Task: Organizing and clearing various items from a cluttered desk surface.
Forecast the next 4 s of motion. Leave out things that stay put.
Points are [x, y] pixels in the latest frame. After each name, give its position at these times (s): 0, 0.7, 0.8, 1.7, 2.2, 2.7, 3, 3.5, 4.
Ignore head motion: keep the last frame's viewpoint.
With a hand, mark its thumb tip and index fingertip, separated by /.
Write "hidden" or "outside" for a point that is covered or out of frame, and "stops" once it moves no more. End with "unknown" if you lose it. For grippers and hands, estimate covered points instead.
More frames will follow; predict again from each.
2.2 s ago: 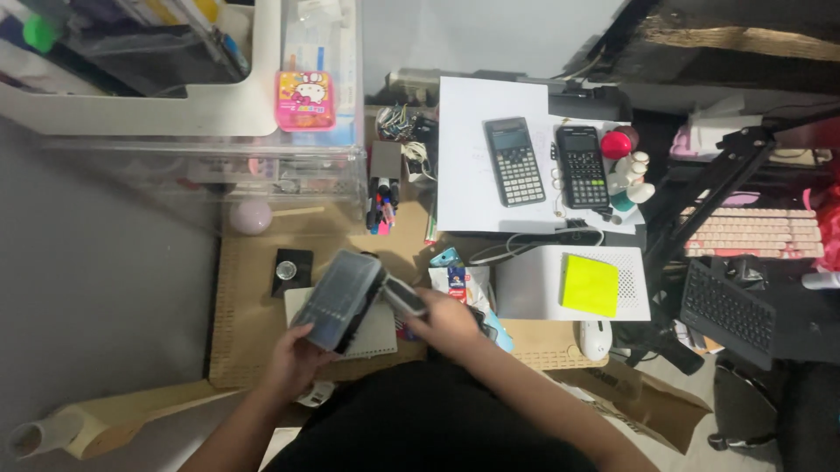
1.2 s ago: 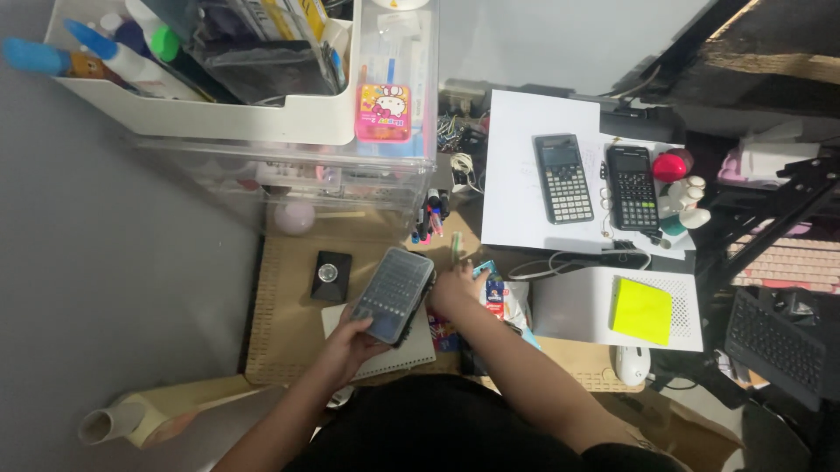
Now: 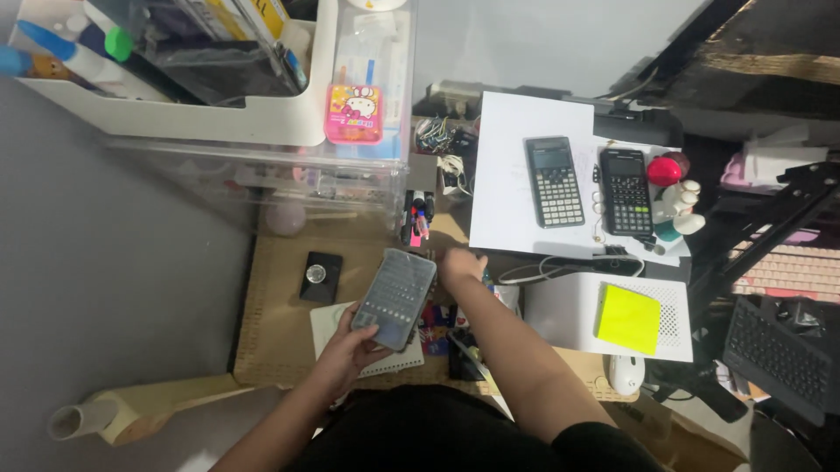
clear-lidded dark plastic case: [395, 299] [399, 301] [406, 299] [410, 304] [440, 267] [442, 248] [452, 248] [452, 246] [454, 241]
left hand: [373, 328]/[367, 302] [378, 327]/[377, 304] [386, 326]/[381, 304] [397, 333]/[383, 309] [435, 291]/[418, 272] [445, 275]/[439, 257] [446, 282]/[430, 254] [441, 273]/[429, 248] [445, 268]/[428, 252]
right hand: [439, 255]/[447, 261] [446, 259]/[451, 254] [455, 260]/[460, 257] [457, 269]/[463, 263] [469, 258]/[469, 266] [452, 259]/[462, 246] [458, 272]/[479, 251] [446, 274]/[466, 258] [454, 271]/[466, 251]

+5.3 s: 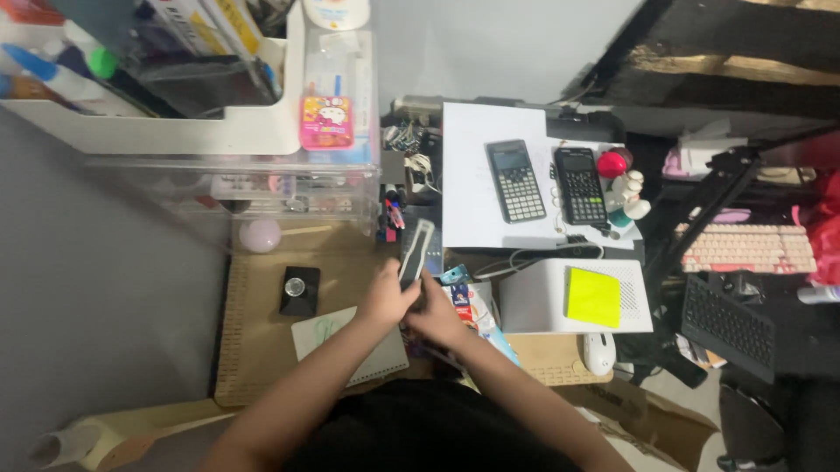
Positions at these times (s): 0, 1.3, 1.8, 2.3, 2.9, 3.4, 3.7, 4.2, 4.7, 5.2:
neon yellow sticky note pad: [593, 296] [600, 286] [447, 280] [438, 246] [438, 234] [427, 235] stops
black box with round silver knob: [299, 291] [299, 291] [299, 291] [299, 291] [300, 297] [304, 299] [333, 289] [379, 277] [386, 273] [385, 271]
right hand: [401, 314]/[409, 266] [595, 304]/[598, 255] [455, 279]/[458, 266] [443, 249]/[449, 243] [443, 244]/[444, 245] [425, 253]/[431, 251] [428, 271]/[440, 266] [433, 290]/[439, 282] [433, 301]/[436, 290] [429, 284]/[451, 258]

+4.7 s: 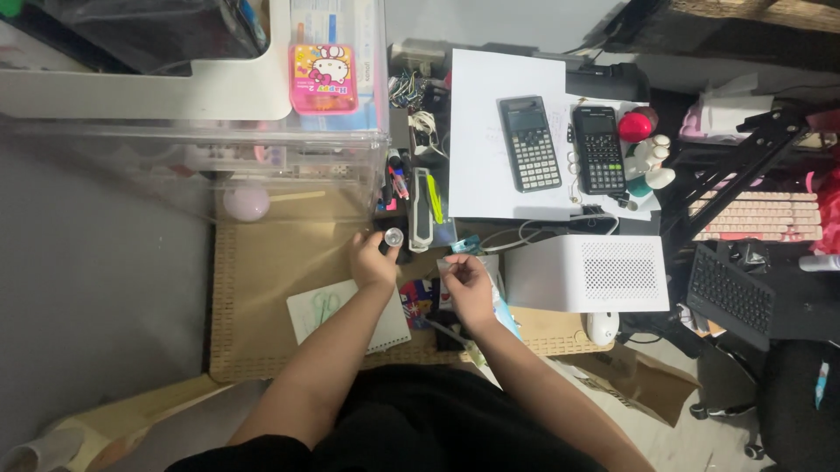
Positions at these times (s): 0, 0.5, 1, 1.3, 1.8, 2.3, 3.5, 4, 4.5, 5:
cream spiral notebook: [349, 317] [349, 317] [349, 317] [349, 317] [349, 317] [349, 317] [372, 266] [425, 290] [502, 203] [490, 142]
mint green scissors: [323, 311] [323, 311] [323, 311] [323, 311] [323, 311] [323, 311] [323, 311] [351, 313] [395, 325] [395, 325]
left hand: [397, 246]/[383, 235] [396, 244]/[387, 234] [390, 243]/[385, 236] [388, 246]/[384, 238] [391, 237]/[385, 225] [373, 271]/[352, 249] [347, 298]/[329, 277] [341, 326]/[341, 311] [470, 260]/[452, 222] [450, 188]/[433, 148]
right hand: [443, 272]/[447, 261] [439, 254]/[462, 226] [430, 251]/[451, 228] [433, 253]/[455, 231] [430, 250]/[445, 234] [433, 251]/[443, 234] [429, 293]/[406, 269] [473, 319]/[465, 312] [545, 271]/[532, 240] [507, 173]/[560, 124]

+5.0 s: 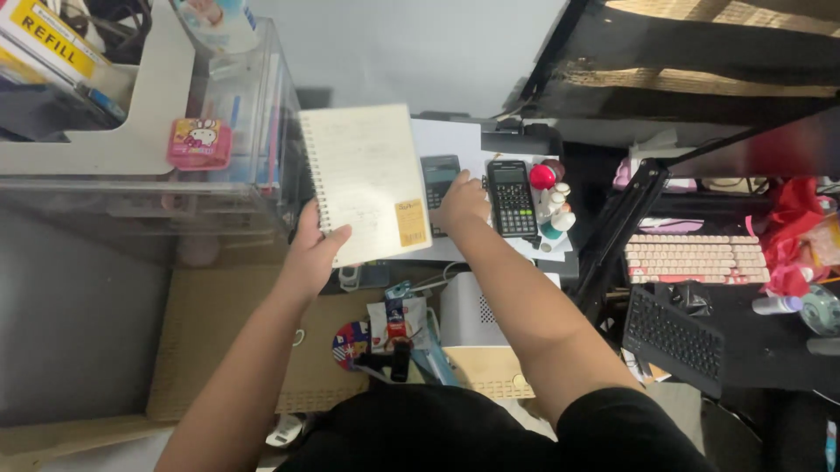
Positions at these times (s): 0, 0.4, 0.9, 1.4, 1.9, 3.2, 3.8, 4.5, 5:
cream spiral notebook: [366, 185] [401, 187] [425, 189] [427, 184] stops
grey scientific calculator: [442, 191] [504, 163] [514, 196] [508, 203] [496, 206] [442, 189] [448, 177] stops
white perforated box appliance: [479, 309] [479, 309] [479, 309] [479, 309] [479, 309] [479, 309] [494, 317] [518, 317] [528, 315]
left hand: [346, 227]/[336, 193] [376, 212]/[371, 187] [407, 213]/[388, 194] [409, 206]/[386, 186] [412, 213]/[392, 176] [407, 210]/[401, 184] [435, 353]/[431, 273] [460, 362]/[459, 273] [420, 419]/[397, 264]
right hand: [424, 216]/[470, 172] [481, 187]/[513, 167] [501, 217]/[518, 194] [495, 229]/[516, 205] [477, 223]/[492, 207] [433, 202]/[473, 173] [524, 375]/[514, 269] [558, 376]/[545, 275] [603, 421]/[577, 230]

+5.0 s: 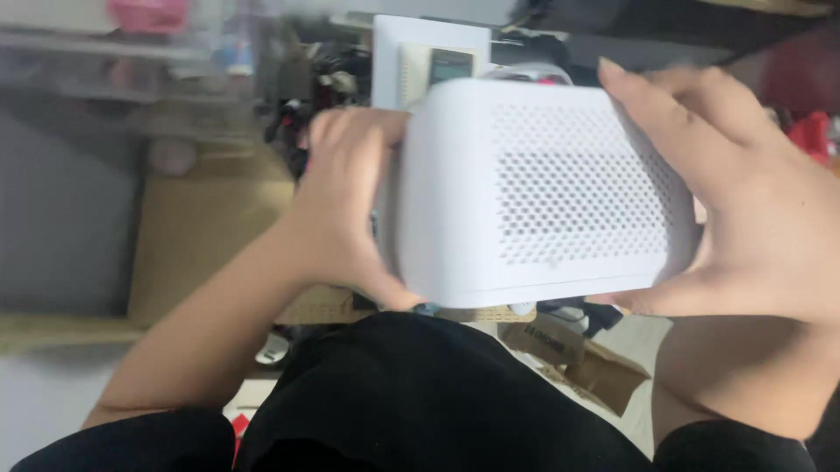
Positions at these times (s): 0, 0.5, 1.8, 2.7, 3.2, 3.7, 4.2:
white perforated box appliance: [545, 193] [232, 261] [211, 210] [229, 210] stops
long blue blister package: [413, 274] [413, 274] [413, 274] [427, 248] [411, 241] [447, 241] [463, 261]
slim grey stick-shaped case: [363, 285] [363, 285] [363, 285] [363, 285] [373, 256] [364, 248] [386, 238]
left hand: [423, 296]/[412, 125] [227, 345]/[157, 248] [200, 275]/[177, 194] [380, 268]/[363, 248] [366, 269]/[355, 248] [362, 257]/[360, 254] [384, 245]/[383, 241]
right hand: [612, 296]/[617, 80] [305, 308]/[220, 180] [256, 243]/[227, 153] [430, 278]/[455, 265] [408, 270]/[410, 255] [461, 260]/[461, 260] [469, 266]/[478, 262]

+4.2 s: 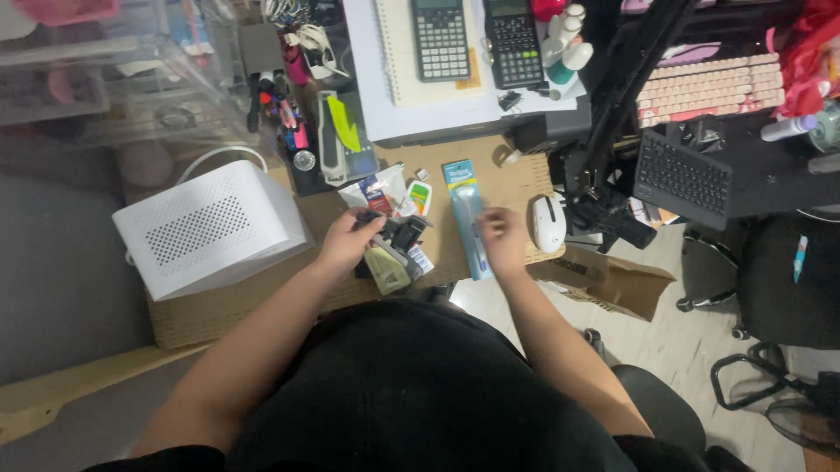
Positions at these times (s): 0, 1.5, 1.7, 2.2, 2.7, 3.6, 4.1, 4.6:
long blue blister package: [469, 220] [454, 240] stops
black smartwatch: [407, 233] [478, 195] stops
slim grey stick-shaped case: [382, 224] [400, 213] [385, 208] [359, 211] [336, 209] [331, 172] hidden hidden
left hand: [382, 219]/[380, 214] [376, 206]/[375, 206] [374, 221]/[369, 205] [333, 231]/[329, 217] [297, 237]/[293, 223] [208, 246]/[196, 207] [169, 249]/[192, 243] [342, 270]/[356, 261]
right hand: [476, 223]/[484, 217] [400, 229]/[392, 205] [395, 219]/[385, 201] [407, 196]/[370, 198] [388, 203]/[354, 196] [348, 182]/[343, 173] [342, 74]/[339, 63] [396, 136]/[398, 135]

